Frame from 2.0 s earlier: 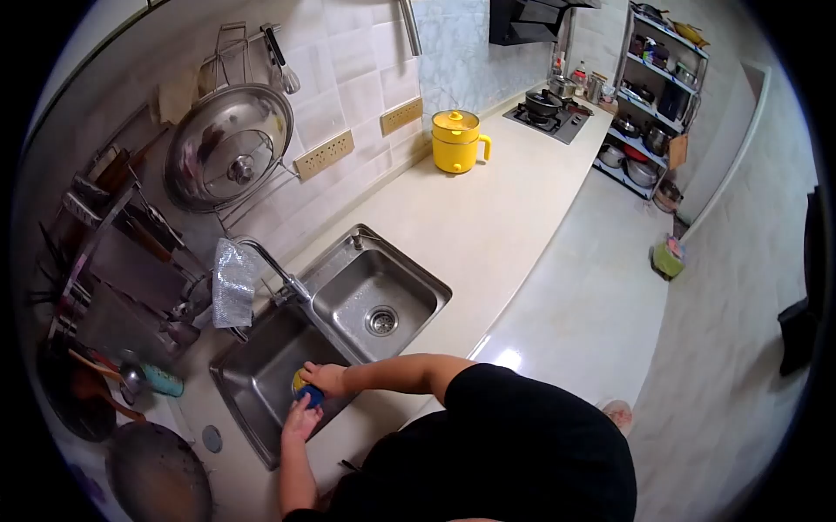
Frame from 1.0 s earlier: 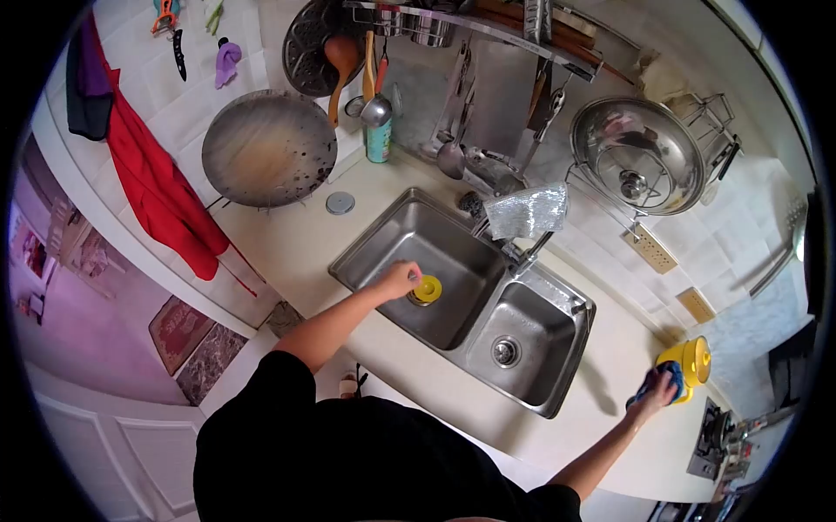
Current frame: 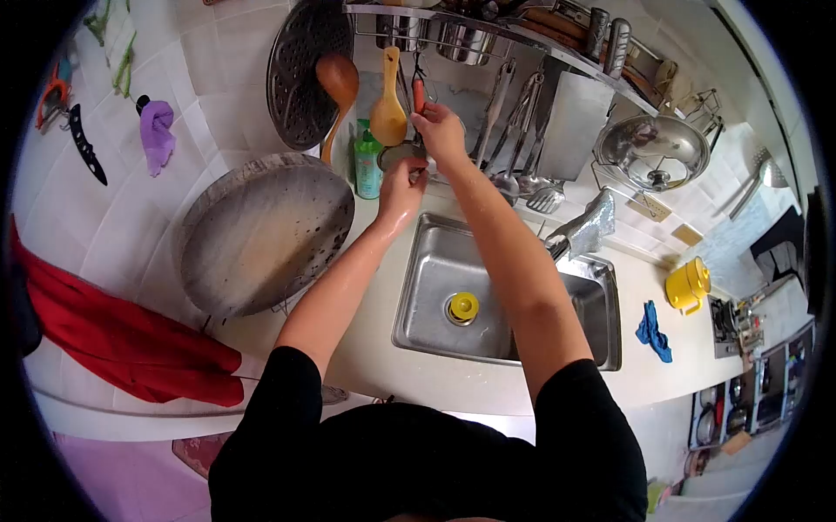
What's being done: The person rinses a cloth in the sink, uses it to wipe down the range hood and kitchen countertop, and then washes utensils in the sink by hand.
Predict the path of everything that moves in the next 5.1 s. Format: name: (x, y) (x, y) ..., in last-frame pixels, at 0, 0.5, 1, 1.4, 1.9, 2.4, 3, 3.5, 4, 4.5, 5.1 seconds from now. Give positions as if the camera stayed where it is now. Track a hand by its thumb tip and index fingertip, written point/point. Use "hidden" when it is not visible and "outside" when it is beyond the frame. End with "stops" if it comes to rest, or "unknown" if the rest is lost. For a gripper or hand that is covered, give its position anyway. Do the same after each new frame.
light wooden rice paddle: (388, 108) (388, 108) (388, 108) (388, 108) (388, 108) (394, 116) (371, 130) (352, 128) (344, 151) (316, 172) (309, 198)
metal mesh skimmer: (395, 158) (350, 139) (372, 151) (372, 151) (372, 151) (372, 151) (391, 169) (390, 179) (376, 183) (344, 130) (387, 167)
steel ladle with orange handle: (417, 151) (433, 167) (410, 156) stops
left hand: (422, 174)/(418, 164) (395, 143)/(382, 129) (397, 168)/(388, 154) (425, 287)/(424, 275) (431, 243)/(429, 239) (401, 83)/(383, 71) (385, 78)/(376, 66) (379, 67)/(388, 32) (357, 98)/(345, 71) (324, 110)/(315, 83) (318, 139)/(301, 108)
right hand: (417, 116)/(425, 110) (430, 126)/(446, 126) (423, 133)/(439, 128) (439, 241)/(440, 237) (488, 295)/(483, 290) (414, 94)/(420, 84) (395, 92)/(390, 97) (399, 93)/(391, 97) (399, 88)/(383, 92) (385, 63)/(391, 70) (390, 79)/(386, 86)

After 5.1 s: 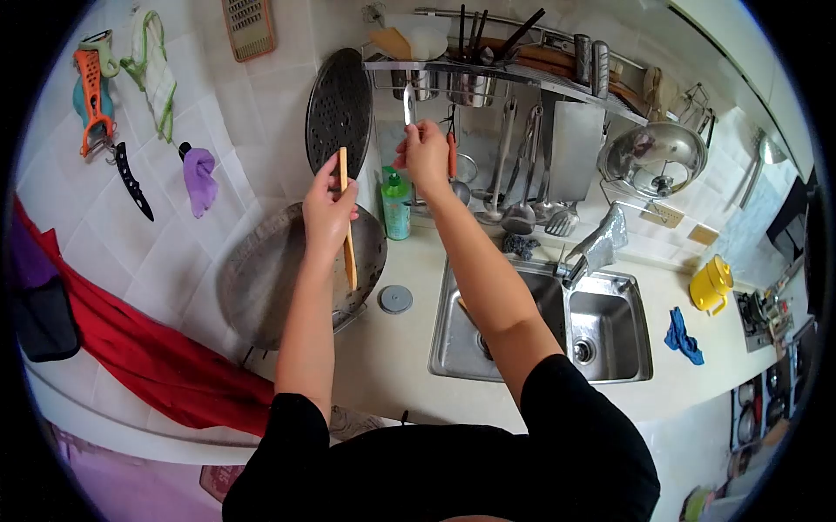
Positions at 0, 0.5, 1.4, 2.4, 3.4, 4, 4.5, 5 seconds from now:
light wooden rice paddle: (349, 235) (373, 220) (389, 188) (386, 161) (387, 162) (389, 164) (391, 175) (398, 178)
metal mesh skimmer: (417, 202) (411, 200) hidden hidden (418, 184) (417, 187) stops
left hand: (355, 183)/(338, 156) (375, 157)/(366, 143) (386, 135)/(377, 123) (401, 108)/(400, 104) (403, 113)/(411, 102) (404, 116)/(411, 105) (398, 106)/(382, 98) (407, 113)/(396, 106)
right hand: (410, 128)/(408, 134) (410, 135)/(412, 141) (402, 133)/(406, 139) (405, 129)/(409, 133) (408, 128)/(413, 132) (408, 129)/(411, 134) (406, 142)/(409, 143) (408, 151)/(412, 145)

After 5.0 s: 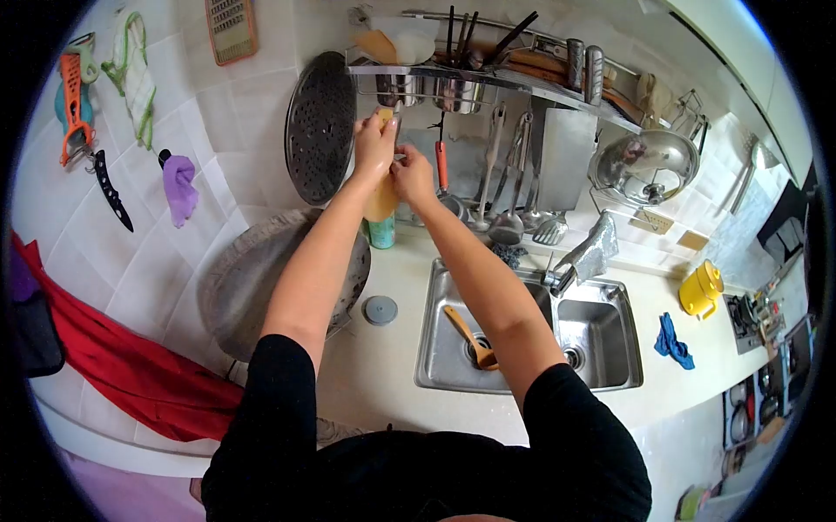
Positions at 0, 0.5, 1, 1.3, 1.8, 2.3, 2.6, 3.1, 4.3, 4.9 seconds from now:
light wooden rice paddle: (381, 188) (367, 183) (355, 179) (361, 153) (364, 175) (378, 168) (375, 169) (381, 175) (374, 171) (369, 172)
metal mesh skimmer: (397, 202) (395, 201) (400, 200) (378, 210) (385, 219) (387, 223) (399, 217) stops
left hand: (392, 120)/(380, 112) (377, 115)/(373, 122) (357, 113)/(362, 112) (368, 108)/(364, 99) (383, 107)/(381, 110) (387, 114)/(391, 108) (372, 103)/(384, 101) (384, 107)/(393, 107) (383, 109)/(387, 104) (380, 105)/(386, 99)
right hand: (392, 160)/(396, 153) (389, 161)/(393, 156) (396, 112)/(390, 117) (391, 121)/(388, 125) (390, 119)/(391, 123) (405, 119)/(405, 123) (404, 116)/(403, 115) (399, 111)/(397, 112) (392, 111)/(400, 115) (388, 113)/(393, 118)

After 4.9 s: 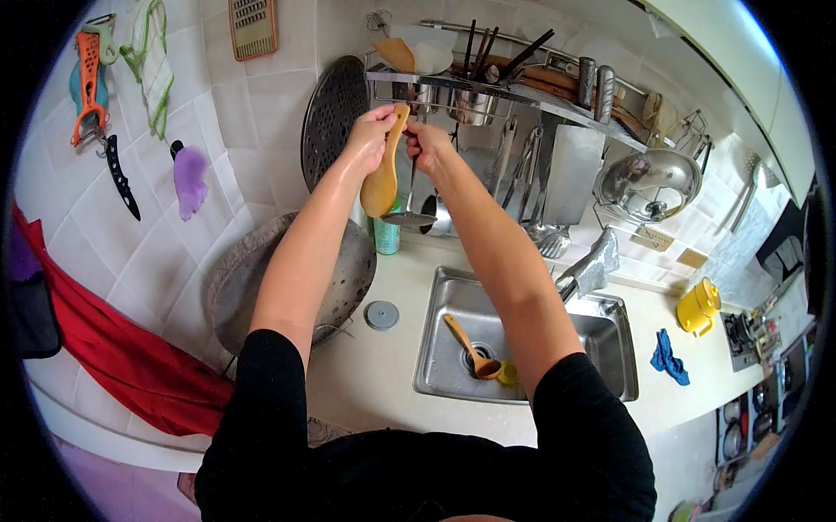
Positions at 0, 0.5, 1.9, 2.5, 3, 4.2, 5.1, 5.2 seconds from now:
brown wooden ladle: (477, 355) (477, 355) (477, 355) (477, 355) (477, 355) (486, 330) (377, 184) (375, 215)
light wooden rice paddle: (381, 177) (370, 177) (402, 177) (387, 179) (405, 169) stops
metal mesh skimmer: (409, 219) (408, 216) (411, 224) (402, 212) (402, 200) stops
left hand: (397, 113)/(402, 107) (388, 110)/(389, 107) (397, 132)/(406, 122) (398, 124)/(405, 118) (388, 127)/(392, 125) (442, 344)/(456, 362) (403, 213)/(406, 208) (412, 238)/(414, 231)
right hand: (404, 120)/(408, 126) (404, 116)/(407, 124) (400, 126)/(403, 130) (399, 146)/(409, 156) (412, 193)/(417, 187) (481, 338)/(492, 329) (385, 251)/(389, 220) (408, 276)/(409, 252)

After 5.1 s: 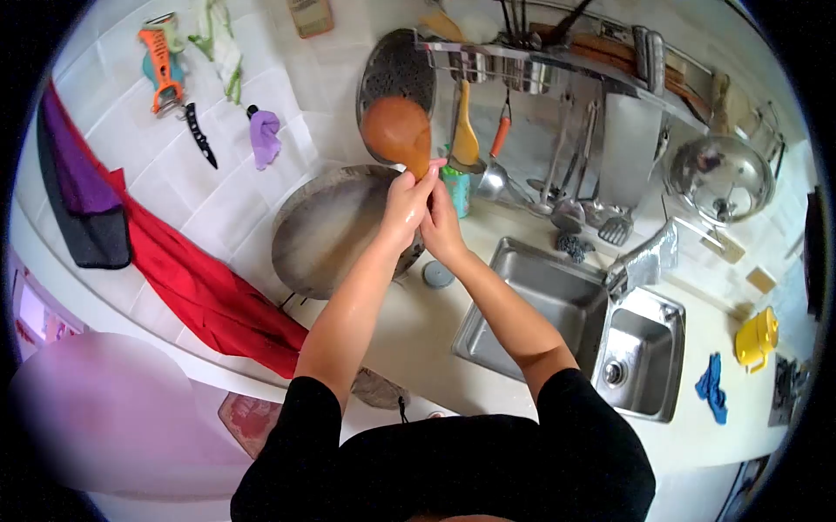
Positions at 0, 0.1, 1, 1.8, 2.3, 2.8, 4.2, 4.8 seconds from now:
brown wooden ladle: (406, 141) (407, 168) (591, 320) (525, 315) (519, 311) (539, 333) (428, 115) (418, 119)
left hand: (434, 169)/(442, 165) (444, 193)/(451, 188) (590, 318)/(592, 334) (528, 307)/(536, 311) (520, 303)/(530, 312) (519, 310)/(513, 302) (385, 273)/(388, 261) (425, 284)/(429, 273)
right hand: (420, 203)/(427, 176) (442, 231)/(447, 208) (606, 259)/(608, 255) (553, 319)/(553, 309) (525, 352)/(529, 322) (532, 351)/(544, 319) (421, 168)/(436, 140) (427, 188)/(430, 181)

